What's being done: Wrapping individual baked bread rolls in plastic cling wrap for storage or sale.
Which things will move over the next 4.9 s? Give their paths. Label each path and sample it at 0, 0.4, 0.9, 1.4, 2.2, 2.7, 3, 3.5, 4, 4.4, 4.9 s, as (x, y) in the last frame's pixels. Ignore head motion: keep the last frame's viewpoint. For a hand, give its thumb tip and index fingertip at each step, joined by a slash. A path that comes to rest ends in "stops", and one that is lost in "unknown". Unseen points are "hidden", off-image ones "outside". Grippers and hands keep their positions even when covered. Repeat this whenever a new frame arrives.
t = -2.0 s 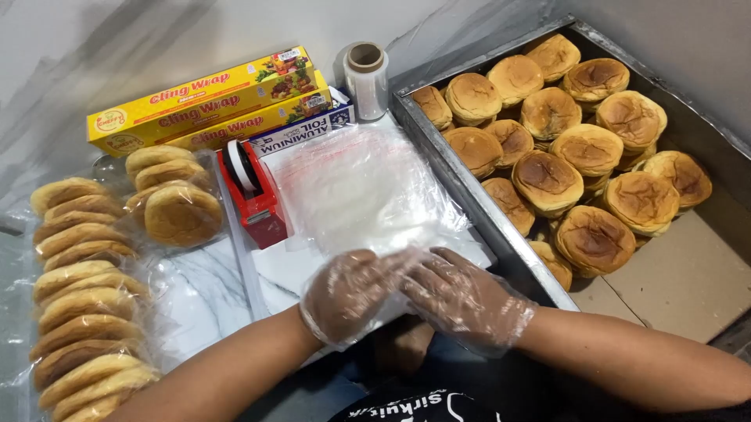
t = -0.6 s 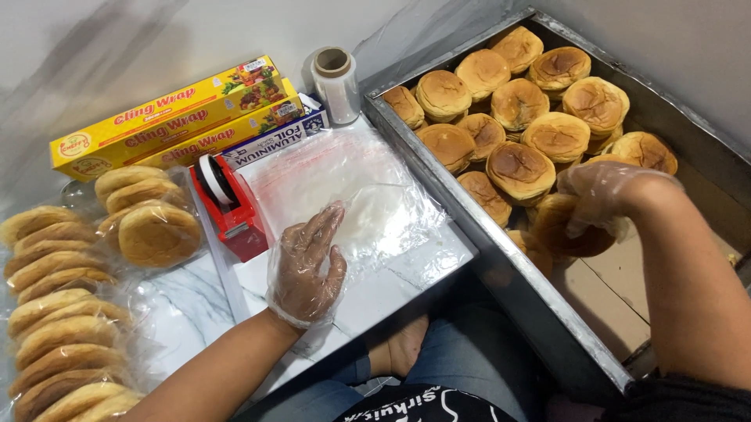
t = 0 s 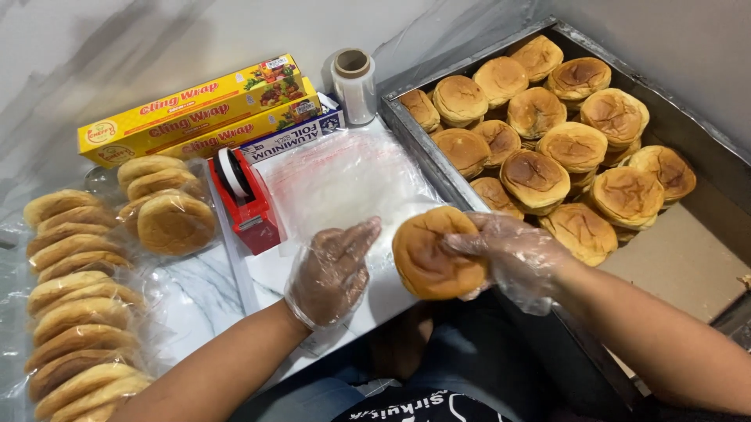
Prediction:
dark-topped bread roll: (439, 253) (404, 233) (396, 232) (392, 240) (349, 219) (369, 232) (391, 238) (393, 257) (392, 254) (390, 243) (384, 253)
clear plastic bag: (390, 252) (397, 240) (393, 237) (390, 248) (365, 222) (381, 230) (392, 235) (391, 249) (392, 246) (389, 239) (387, 238)
left hand: (363, 257)/(383, 233) (386, 293)/(414, 276) (425, 355)/(437, 370) (351, 226)/(354, 200) (339, 218)/(338, 204) (359, 244)/(361, 219) (356, 231)/(350, 210) (353, 218)/(363, 222) (346, 220)/(359, 219) (348, 220)/(357, 225) (356, 229)/(348, 242)
right hand: (446, 242)/(433, 234) (427, 248)/(416, 227) (428, 253)/(408, 238) (416, 271)/(407, 217) (450, 230)/(456, 192) (415, 252)/(411, 231) (434, 220)/(419, 208) (414, 248)/(416, 239) (430, 221)/(429, 215) (430, 224)/(428, 223) (434, 226)/(441, 249)

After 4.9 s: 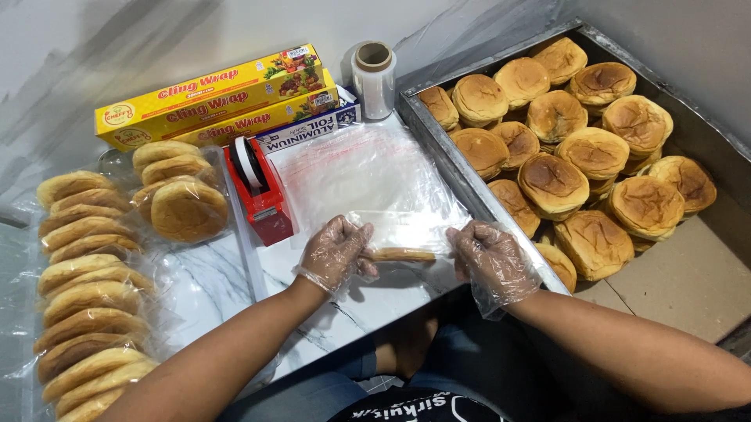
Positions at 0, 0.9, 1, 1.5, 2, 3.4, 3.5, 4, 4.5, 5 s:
dark-topped bread roll: (399, 253) (398, 271) (389, 274) (398, 269) (418, 224) (408, 298) (405, 287) (188, 155) (188, 228) (195, 229)
clear plastic bag: (402, 238) (399, 257) (389, 261) (396, 263) (416, 230) (409, 290) (407, 281) (183, 146) (188, 228) (195, 230)
left hand: (372, 227)/(363, 240) (374, 265)/(371, 230) (374, 262)/(371, 227) (367, 247)/(370, 222) (414, 258)/(408, 224) (411, 310)/(408, 289) (404, 297)/(405, 279) (223, 166)/(204, 131) (188, 254)/(158, 245) (210, 248)/(195, 224)
right hand: (452, 228)/(457, 252) (422, 295)/(423, 271) (403, 323)/(397, 292) (420, 292)/(408, 258) (415, 245)/(446, 172) (452, 234)/(452, 215) (467, 213)/(465, 206) (460, 219)/(460, 220) (454, 224)/(452, 219) (451, 230)/(447, 225)

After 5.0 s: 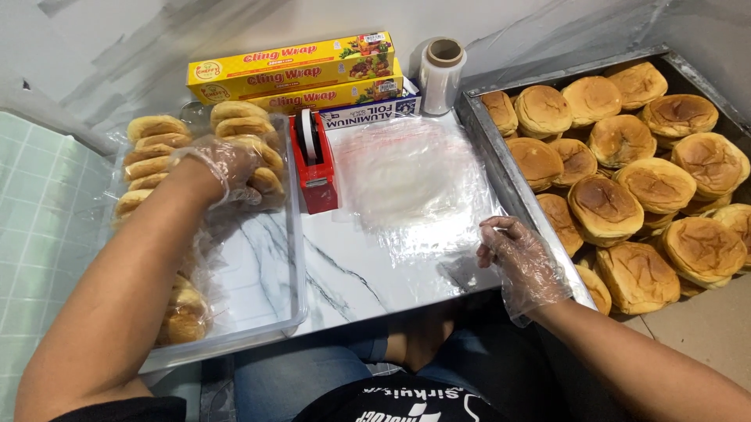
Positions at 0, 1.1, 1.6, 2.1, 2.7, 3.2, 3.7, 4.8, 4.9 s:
clear plastic bag: hidden hidden (420, 200) (423, 201) (421, 202) (426, 205) (442, 243) (443, 271) (444, 274)
left hand: (257, 201)/(248, 178) (235, 203)/(223, 199) (394, 216)/(389, 188) (395, 220)/(391, 206) (395, 207)/(384, 201) (401, 202)/(396, 195) (423, 273)/(431, 232) (419, 225)/(412, 229) (419, 225)/(411, 227)
right hand: (485, 228)/(482, 224) (479, 233)/(479, 232) (477, 233)/(477, 232) (473, 233)/(473, 234) (471, 238)/(470, 238) (489, 219)/(465, 226) (474, 248)/(470, 216) (475, 249)/(467, 245) (477, 246)/(470, 245)

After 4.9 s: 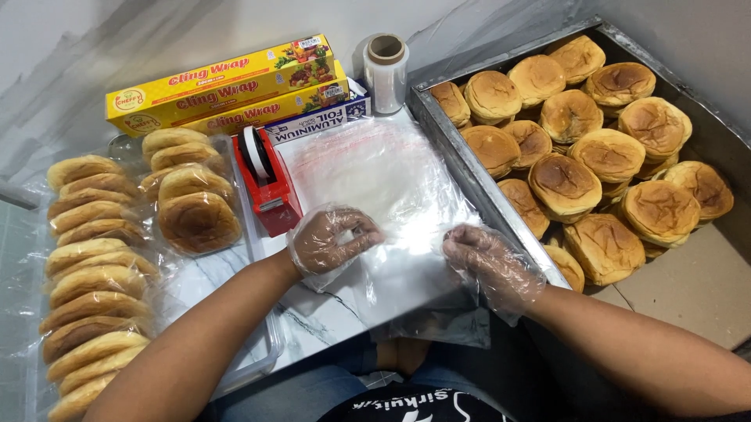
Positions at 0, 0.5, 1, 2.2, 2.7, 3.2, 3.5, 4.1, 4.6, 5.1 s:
golden bread roll: (661, 209) (661, 209) (661, 209) (661, 209) (661, 209) (661, 209) (661, 209) (664, 217) (662, 209) (435, 305)
clear plastic bag: (419, 281) (405, 267) (390, 295) (402, 283) (401, 284) (407, 267) (421, 264) (417, 253) stops
left hand: (385, 236)/(378, 239) (379, 235)/(382, 226) (403, 261)/(400, 266) (426, 270)/(432, 250) (422, 318)/(447, 293) (394, 262)/(401, 244) (381, 254)/(375, 268) (372, 254)/(374, 255) (372, 248)/(373, 252) (380, 244)/(377, 252)
right hand: (447, 247)/(441, 247) (444, 241)/(465, 196) (424, 287)/(417, 260) (418, 299)/(399, 276) (418, 309)/(400, 269) (415, 315)/(404, 282) (516, 245)/(500, 217) (654, 231)/(691, 198) (658, 217)/(681, 175) (460, 304)/(437, 270)

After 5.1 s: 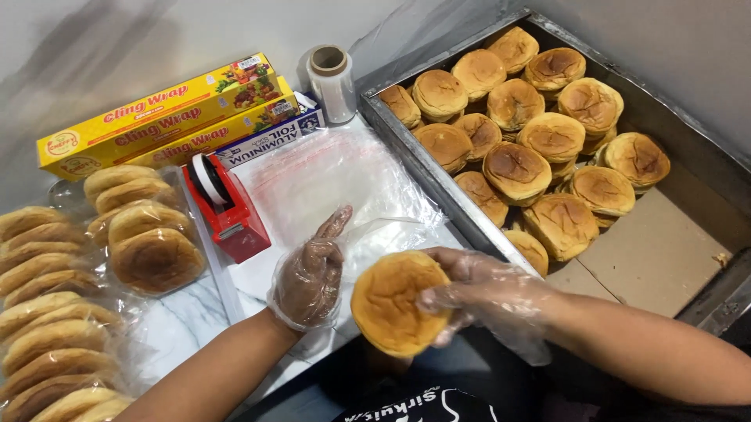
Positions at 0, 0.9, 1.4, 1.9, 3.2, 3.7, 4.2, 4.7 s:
golden bread roll: (401, 302) (366, 254) (371, 240) (378, 227) (379, 242) (396, 256) (401, 253) (376, 241)
clear plastic bag: (373, 252) (362, 259) (367, 247) (377, 234) (380, 245) (386, 255) (395, 245) (376, 242)
left hand: (341, 251)/(340, 259) (405, 335)/(428, 326) (351, 235)/(264, 185) (349, 227)/(335, 199) (360, 245)/(348, 222) (362, 225)/(356, 234) (361, 239)/(360, 226) (328, 220)/(335, 222)
right hand: (420, 298)/(400, 268) (411, 273)/(401, 252) (393, 253)/(388, 225) (431, 247)/(412, 206) (429, 218)/(415, 217) (417, 232)/(422, 231) (437, 215)/(446, 220) (422, 220)/(435, 219)

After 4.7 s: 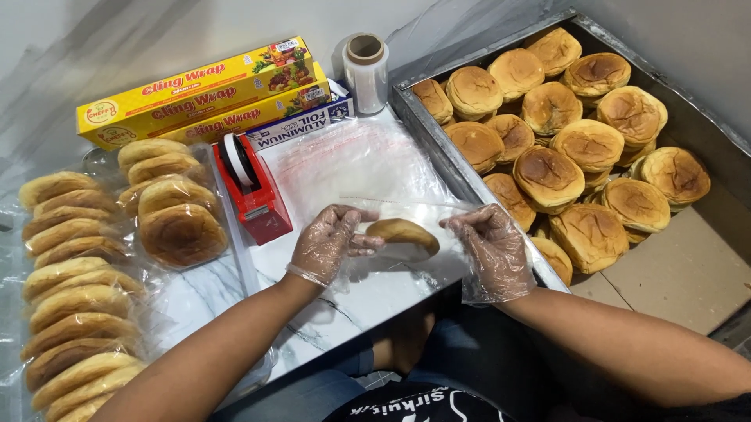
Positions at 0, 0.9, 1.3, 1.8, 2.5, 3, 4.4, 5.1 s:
golden bread roll: (402, 237) (402, 252) (401, 258) (391, 261) (412, 235) (393, 260) (388, 258) (401, 254)
clear plastic bag: (402, 238) (402, 243) (401, 250) (391, 257) (407, 242) (385, 260) (384, 264) (396, 260)
left hand: (356, 212)/(362, 214) (367, 221)/(358, 239) (373, 242)/(359, 246) (364, 241)/(353, 231) (374, 228)/(335, 182) (397, 269)/(408, 237) (385, 253)/(384, 226) (400, 260)/(385, 233)
right hand: (452, 220)/(465, 220) (443, 227)/(455, 241) (448, 252)/(439, 229) (429, 275)/(401, 260) (424, 235)/(419, 220) (400, 270)/(392, 250) (422, 255)/(415, 228) (422, 245)/(409, 230)

